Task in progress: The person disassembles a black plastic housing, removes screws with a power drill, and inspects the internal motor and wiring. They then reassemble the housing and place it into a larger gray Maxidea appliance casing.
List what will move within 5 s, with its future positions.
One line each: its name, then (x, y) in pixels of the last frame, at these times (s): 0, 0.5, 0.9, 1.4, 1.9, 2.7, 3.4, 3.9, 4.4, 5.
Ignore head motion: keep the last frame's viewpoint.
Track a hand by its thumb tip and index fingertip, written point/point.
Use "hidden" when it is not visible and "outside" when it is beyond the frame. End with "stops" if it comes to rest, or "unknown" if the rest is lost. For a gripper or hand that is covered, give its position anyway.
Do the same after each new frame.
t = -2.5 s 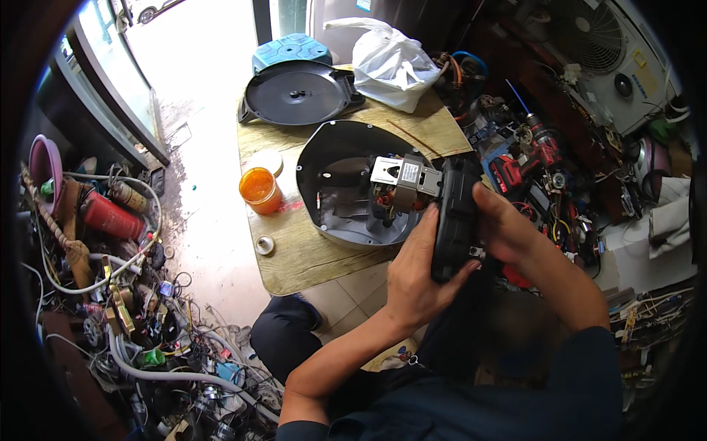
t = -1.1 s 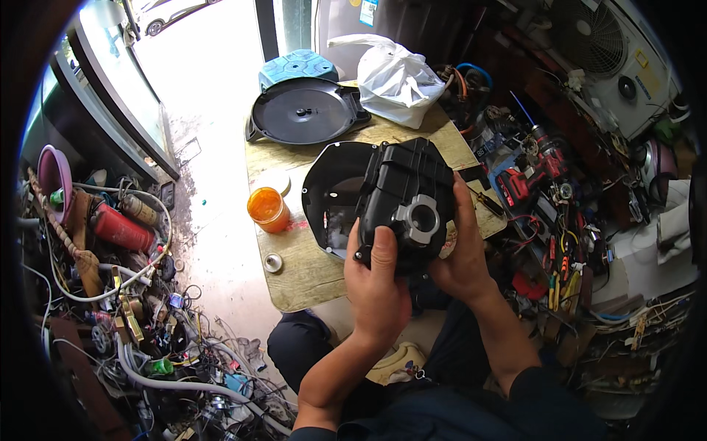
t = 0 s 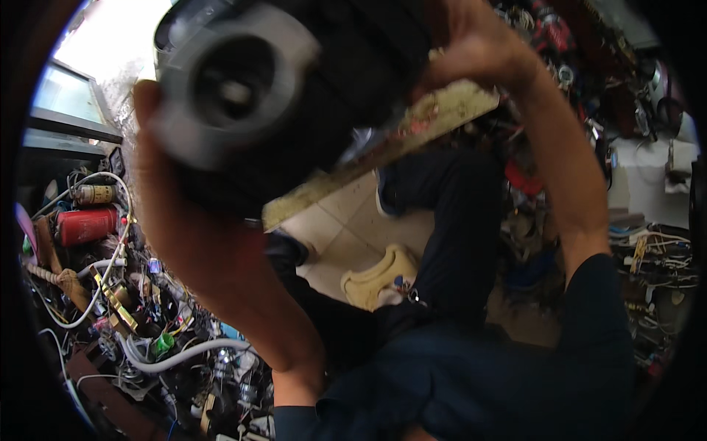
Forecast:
black gearbox housing with motor: (293, 94) (218, 94) (236, 95) (292, 68) (283, 46) (295, 59) (300, 62) (293, 68) (277, 83) (282, 79)
large gray appliance casing: (359, 143) (359, 143) (359, 143) (359, 143) (359, 143) (285, 89) (290, 90) (305, 101) (292, 94) (290, 81)
left hand: (116, 139)/(156, 72) (76, 159)/(121, 80) (92, 157)/(136, 78) (162, 93)/(189, 80) (191, 94)/(193, 78) (185, 100)/(199, 77) (187, 98)/(203, 76) (186, 99)/(196, 76) (187, 102)/(196, 82) (190, 95)/(233, 72)
right hand: (403, 91)/outside (346, 83)/(299, 21) (343, 70)/outside (360, 54)/outside (340, 73)/(328, 24) (338, 75)/(334, 32) (344, 71)/(345, 36) (358, 78)/(364, 51) (329, 90)/(327, 60) (330, 89)/(333, 49)

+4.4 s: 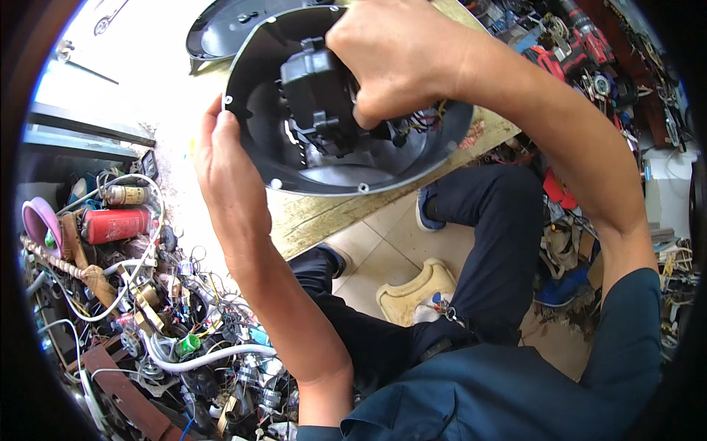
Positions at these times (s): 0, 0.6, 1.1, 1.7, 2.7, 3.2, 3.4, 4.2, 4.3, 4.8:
large gray appliance casing: (345, 110) (359, 101) (360, 99) (360, 100) (355, 102) (363, 102) stops
left hand: (225, 114)/(233, 94) (229, 108)/(274, 83) (227, 108)/(275, 84) (225, 108)/(277, 81) (221, 107)/(276, 73) (228, 111)/(280, 83) (227, 110)/(280, 80) (226, 109)/(275, 85) (227, 109)/(276, 87) (224, 109)/(276, 81)
right hand: (379, 106)/(375, 74) (379, 104)/(379, 62) (376, 106)/(379, 66) (372, 103)/(376, 70) (372, 96)/(382, 57) (372, 98)/(383, 61) (372, 96)/(382, 61) (369, 104)/(377, 68) stops

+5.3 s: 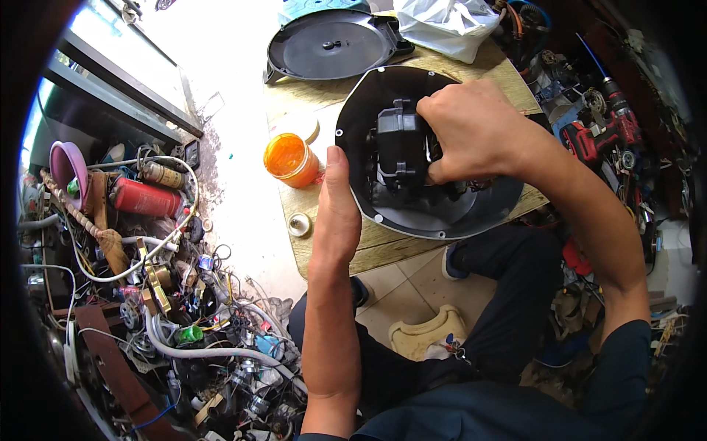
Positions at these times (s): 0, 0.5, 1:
black gearbox housing with motor: (402, 147) (407, 154) (439, 168)
left hand: (327, 141)/(365, 125) (325, 143)/(366, 127) (310, 151)/(346, 130)
right hand: (444, 156)/(450, 132) (443, 167)/(448, 145) (501, 153)/(505, 104)

